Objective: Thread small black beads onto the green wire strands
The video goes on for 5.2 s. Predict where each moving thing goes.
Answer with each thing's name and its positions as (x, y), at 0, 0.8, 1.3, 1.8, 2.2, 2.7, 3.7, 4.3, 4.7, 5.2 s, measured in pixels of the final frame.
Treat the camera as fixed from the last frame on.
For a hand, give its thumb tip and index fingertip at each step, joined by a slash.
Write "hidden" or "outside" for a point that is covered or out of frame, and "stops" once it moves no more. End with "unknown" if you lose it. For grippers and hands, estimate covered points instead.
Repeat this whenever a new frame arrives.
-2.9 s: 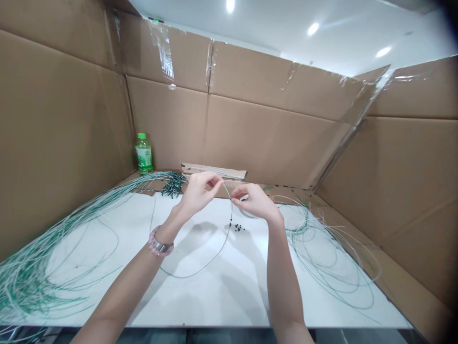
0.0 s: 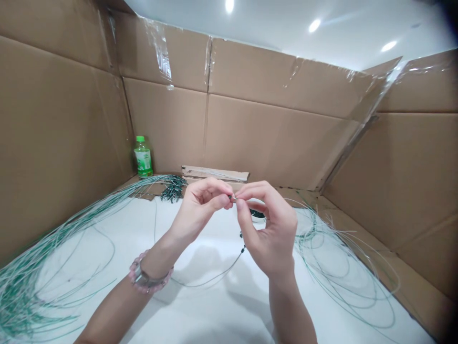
small black bead: (233, 197) (232, 197) (234, 197) (232, 194) (234, 196) (232, 194) (226, 189) stops
right hand: (239, 204)/(239, 206) (238, 206)/(237, 206) (242, 204)/(238, 207) (242, 202)/(238, 206) (241, 204)/(237, 206) (236, 199)/(235, 199) (232, 192)/(228, 194) (237, 194)/(230, 197) stops

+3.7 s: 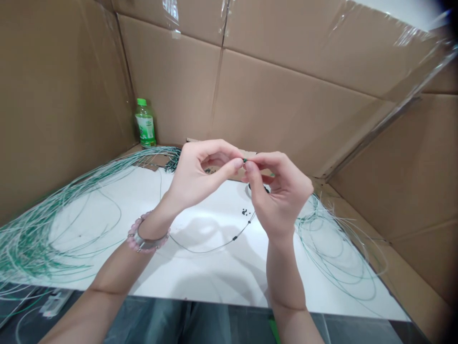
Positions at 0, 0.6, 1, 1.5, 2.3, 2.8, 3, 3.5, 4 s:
right hand: (251, 165)/(247, 167) (256, 168)/(248, 170) (258, 168)/(248, 171) stops

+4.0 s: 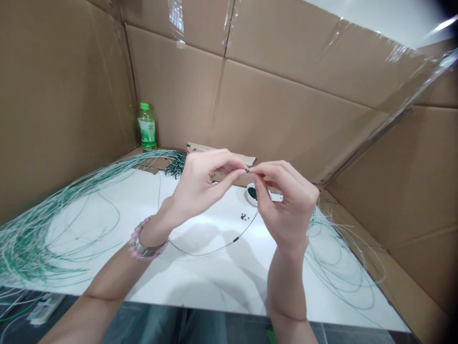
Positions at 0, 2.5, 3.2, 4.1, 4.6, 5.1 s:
green wire strand: (200, 255) (207, 250) (211, 252) stops
left hand: (247, 174)/(247, 177) (250, 184)/(246, 188) (256, 178)/(248, 179) (254, 177)/(249, 175) (253, 183)/(254, 180) (253, 182)/(256, 178)
right hand: (258, 177)/(249, 178) (267, 171)/(266, 173) (261, 183)/(264, 185) (256, 182)/(258, 183) stops

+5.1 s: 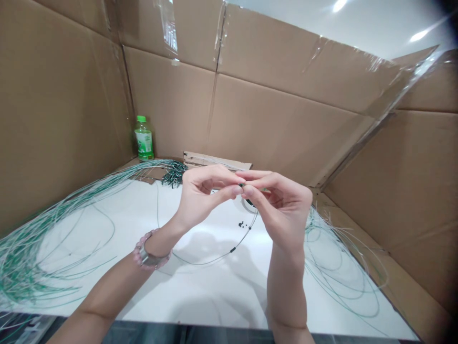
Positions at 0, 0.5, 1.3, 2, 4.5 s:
green wire strand: (200, 264) (199, 270) (197, 266) (198, 266) (230, 261)
right hand: (245, 187)/(244, 191) (242, 184)/(241, 189) (244, 187)/(240, 187) (244, 187)/(239, 187) (262, 186)/(261, 192)

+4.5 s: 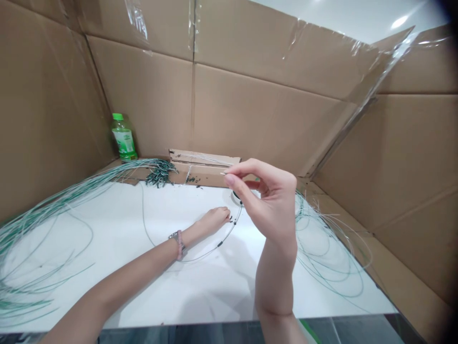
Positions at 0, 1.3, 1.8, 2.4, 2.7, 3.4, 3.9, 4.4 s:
green wire strand: (188, 260) (173, 259) (169, 257) (168, 260) (170, 260) (162, 259) stops
right hand: (229, 177)/(227, 183) (232, 174)/(227, 177) (217, 185)/(212, 185) (215, 190)/(210, 191) (215, 190)/(211, 193) (212, 183)/(208, 188) (216, 182)/(208, 178) (219, 182)/(209, 184)

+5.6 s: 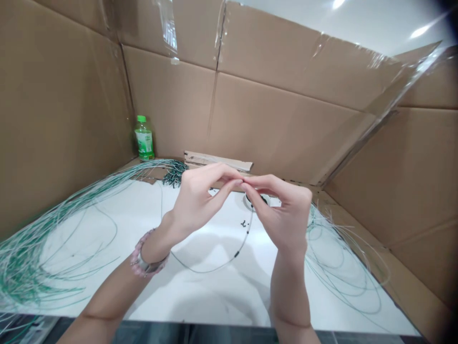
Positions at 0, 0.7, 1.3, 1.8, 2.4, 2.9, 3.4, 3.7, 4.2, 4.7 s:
green wire strand: (202, 271) (205, 266) (228, 257) (219, 258) (212, 261) (213, 262) (212, 262) (210, 263) (209, 270) (203, 267)
right hand: (247, 187)/(243, 185) (258, 181)/(256, 182) (269, 183)/(268, 187) (262, 183)/(262, 185) (251, 187)/(252, 187) (254, 190)/(251, 193) (251, 187)/(251, 187) (247, 187)/(246, 190) (248, 185)/(249, 188) (251, 189)/(250, 187)

